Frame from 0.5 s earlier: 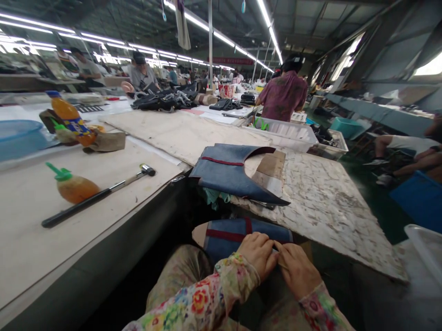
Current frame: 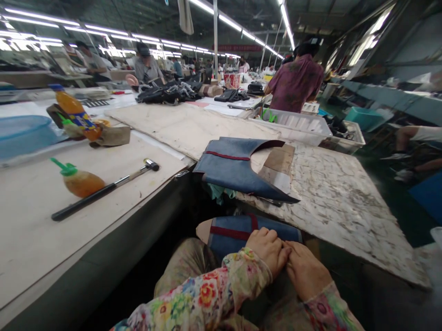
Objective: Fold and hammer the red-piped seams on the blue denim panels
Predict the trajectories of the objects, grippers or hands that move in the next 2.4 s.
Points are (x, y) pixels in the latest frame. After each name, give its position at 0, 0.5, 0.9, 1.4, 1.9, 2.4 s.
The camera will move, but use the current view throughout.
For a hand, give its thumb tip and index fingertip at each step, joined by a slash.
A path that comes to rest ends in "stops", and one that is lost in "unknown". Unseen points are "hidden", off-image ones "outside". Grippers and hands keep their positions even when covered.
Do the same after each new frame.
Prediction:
blue denim panel with red piping on a form: (250, 236) (251, 237) (253, 244) (251, 248) (251, 241) (255, 245)
small glue brush with wooden handle: (282, 251) (281, 251) (275, 255) (251, 259) (243, 254) (278, 262)
left hand: (290, 252)/(280, 251) (282, 259)/(279, 244) (250, 259)/(252, 239) (214, 248)/(217, 233) (212, 244)/(215, 232) (256, 261)/(259, 243)
right hand: (286, 256)/(281, 244) (286, 256)/(281, 243) (281, 259)/(277, 243) (258, 257)/(252, 240) (254, 252)/(248, 246) (282, 265)/(277, 249)

